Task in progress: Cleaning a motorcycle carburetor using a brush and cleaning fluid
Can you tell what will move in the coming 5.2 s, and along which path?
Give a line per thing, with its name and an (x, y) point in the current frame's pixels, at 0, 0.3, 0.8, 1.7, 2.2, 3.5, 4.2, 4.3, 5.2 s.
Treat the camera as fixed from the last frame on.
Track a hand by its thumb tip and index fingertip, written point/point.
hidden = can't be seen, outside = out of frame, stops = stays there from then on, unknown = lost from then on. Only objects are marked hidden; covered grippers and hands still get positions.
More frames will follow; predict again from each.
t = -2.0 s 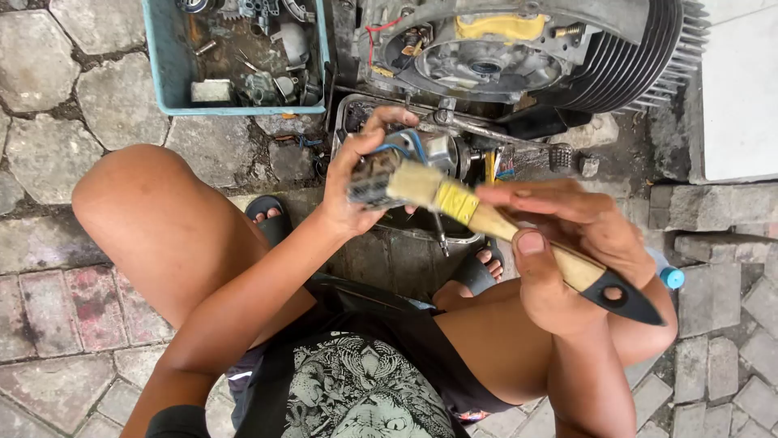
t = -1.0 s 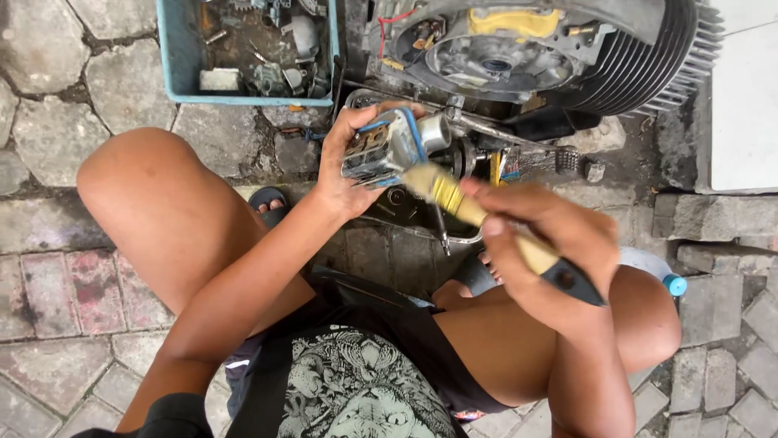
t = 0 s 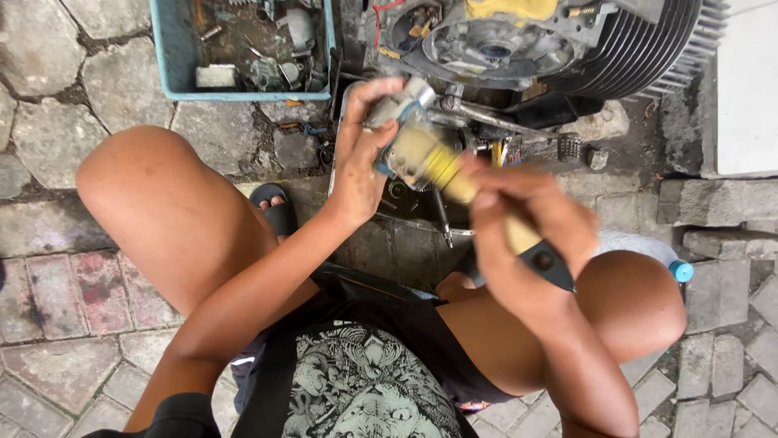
wooden paintbrush with black-tipped handle: (484, 203) (495, 178) (446, 218) (437, 227) (466, 203) (498, 218) (463, 206) (478, 185) (419, 209)
metal intake reed valve part with blue gasket: (406, 134) (401, 120) (417, 147) (401, 154) (402, 149) (394, 135) (384, 111) (387, 107) (363, 98)
left hand: (393, 127)/(398, 90) (385, 115)/(392, 72) (402, 118)/(407, 121) (386, 114)/(403, 119) (416, 134)/(417, 135) (388, 117)/(390, 104) (355, 75)/(407, 79) (356, 72)/(392, 71) (328, 64)/(379, 59)
right hand: (488, 189)/(482, 191) (495, 169)/(491, 164) (434, 218)/(431, 216) (424, 239)/(415, 225) (450, 204)/(445, 194) (482, 219)/(487, 220) (452, 218)/(445, 195) (470, 193)/(464, 173) (407, 225)/(411, 224)

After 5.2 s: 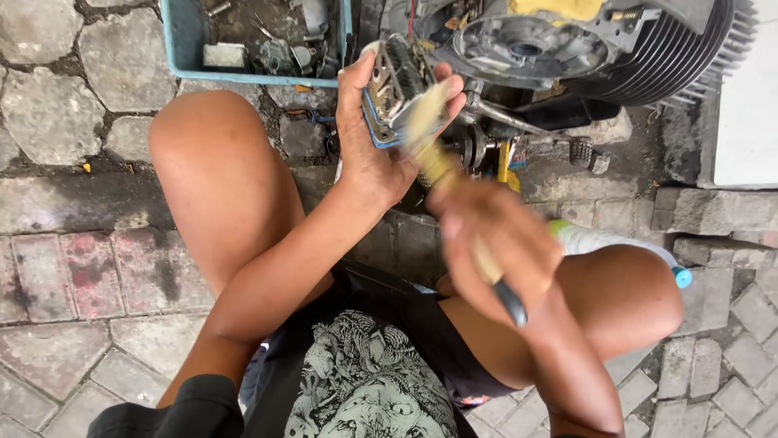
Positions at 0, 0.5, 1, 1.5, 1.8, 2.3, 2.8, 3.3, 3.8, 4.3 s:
wooden paintbrush with black-tipped handle: (462, 209) (479, 208) (502, 217) (503, 212) (513, 235) (529, 255) (549, 256) (554, 239) (508, 219) (479, 232)
metal intake reed valve part with blue gasket: (399, 92) (402, 90) (407, 97) (417, 99) (424, 109) (411, 138) (417, 156) (421, 160) (404, 119) (402, 114)
left hand: (368, 55)/(418, 53) (372, 51)/(446, 61) (373, 56)/(419, 61) (383, 65)/(430, 62) (400, 66)/(481, 57) (424, 57)/(485, 100) (442, 83)/(491, 157) (452, 103)/(484, 135) (389, 109)/(438, 104) (388, 95)/(429, 91)
right hand: (450, 225)/(451, 225) (457, 235)/(465, 215) (494, 229)/(488, 211) (494, 225)/(489, 203) (514, 243)/(508, 234) (520, 250)/(516, 247) (531, 246)/(525, 237) (541, 225)/(529, 216) (491, 215)/(484, 198) (458, 233)/(452, 220)

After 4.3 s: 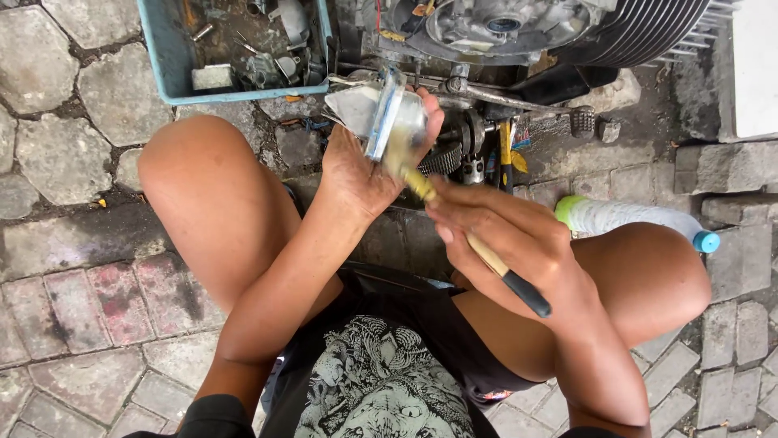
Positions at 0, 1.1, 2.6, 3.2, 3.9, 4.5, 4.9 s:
wooden paintbrush with black-tipped handle: (462, 227) (473, 229) (528, 226) (542, 203) (467, 220) (462, 210) (470, 212)
metal intake reed valve part with blue gasket: (382, 114) (388, 120) (414, 126) (401, 111) (402, 109) (415, 118) (412, 118)
left hand: (365, 97)/(405, 87) (379, 98)/(404, 96) (373, 88)/(464, 116) (355, 78)/(454, 65) (360, 72)/(424, 83) (381, 78)/(436, 96) (384, 78)/(439, 93)
right hand: (441, 231)/(433, 218) (450, 238)/(449, 221) (509, 223)/(506, 216) (518, 194)/(517, 188) (446, 225)/(446, 216) (446, 216)/(439, 197) (451, 209)/(459, 208)

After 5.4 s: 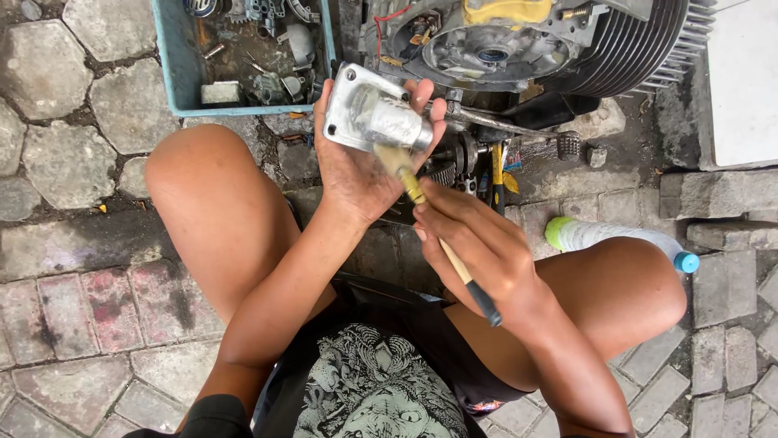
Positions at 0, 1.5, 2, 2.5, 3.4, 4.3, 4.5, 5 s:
wooden paintbrush with black-tipped handle: (438, 234) (499, 200) (495, 201) (497, 187) (489, 196) (491, 194) (504, 192) (427, 220)
metal intake reed valve part with blue gasket: (374, 116) (401, 151) (396, 144) (395, 145) (400, 145) (395, 140) (395, 131) (398, 125)
left hand: (328, 85)/(410, 86) (391, 115)/(401, 128) (377, 114)/(390, 115) (371, 114)/(395, 119) (380, 107)/(398, 115) (377, 95)/(408, 105) (370, 90)/(403, 93) (356, 90)/(373, 80)
right hand: (419, 231)/(419, 216) (491, 181)/(486, 183) (481, 187)/(480, 185) (482, 184)/(483, 178) (477, 188)/(475, 178) (479, 188)/(473, 174) (496, 185)/(494, 175) (413, 222)/(414, 211)

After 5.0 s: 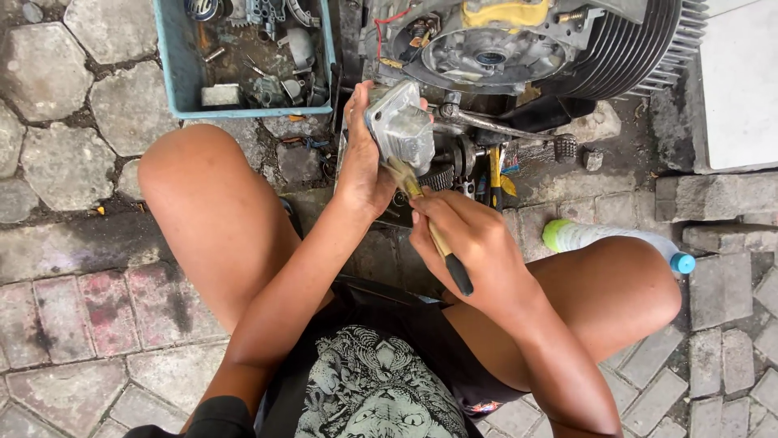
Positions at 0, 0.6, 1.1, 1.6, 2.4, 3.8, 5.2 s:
wooden paintbrush with black-tipped handle: (428, 219) (450, 213) (467, 222) (454, 227) (435, 218) (466, 205) (489, 211)
metal intake reed valve part with blue gasket: (400, 127) (401, 132) (409, 150) (391, 142) (356, 121) (396, 122) (402, 131)
left hand: (359, 90)/(375, 82) (373, 102)/(376, 98) (377, 108)/(390, 113) (357, 100)/(396, 113) (329, 105)/(385, 101) (347, 87)/(379, 66) (427, 171)/(377, 79)
right hand: (414, 221)/(416, 210) (433, 206)/(425, 190) (449, 208)/(444, 210) (437, 218)/(430, 221) (425, 213)/(408, 206) (453, 214)/(450, 188) (483, 198)/(477, 193)

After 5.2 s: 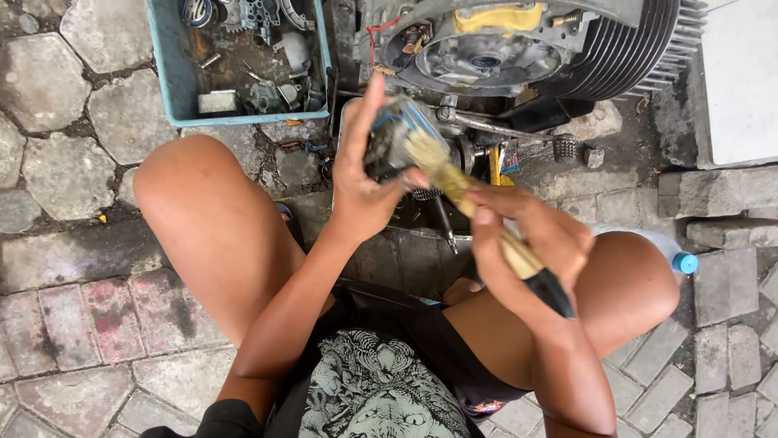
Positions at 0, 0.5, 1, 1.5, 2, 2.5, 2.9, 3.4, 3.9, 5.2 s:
wooden paintbrush with black-tipped handle: (489, 219) (520, 218) (495, 222) (487, 212) (589, 209) (487, 186) (464, 142) (514, 154) (496, 172) (440, 200)
metal intake reed valve part with blue gasket: (399, 137) (410, 155) (401, 149) (396, 147) (372, 89) (359, 93) (392, 121) (408, 144) (398, 147) (414, 118)
left hand: (425, 177)/(371, 85) (450, 188)/(389, 128) (434, 171)/(382, 139) (404, 154)/(379, 143) (311, 49)/(361, 46) (289, 31)/(379, 61) (355, 83)/(383, 85) (405, 97)/(444, 118) (393, 110)/(428, 151) (372, 106)/(430, 88)
right hand: (482, 206)/(476, 200) (511, 196)/(499, 194) (489, 202)/(476, 197) (478, 196)/(466, 191) (600, 187)/(577, 172) (486, 197)/(482, 169) (449, 138)/(439, 125) (501, 139)/(491, 131) (480, 166)/(468, 170) (422, 202)/(419, 192)

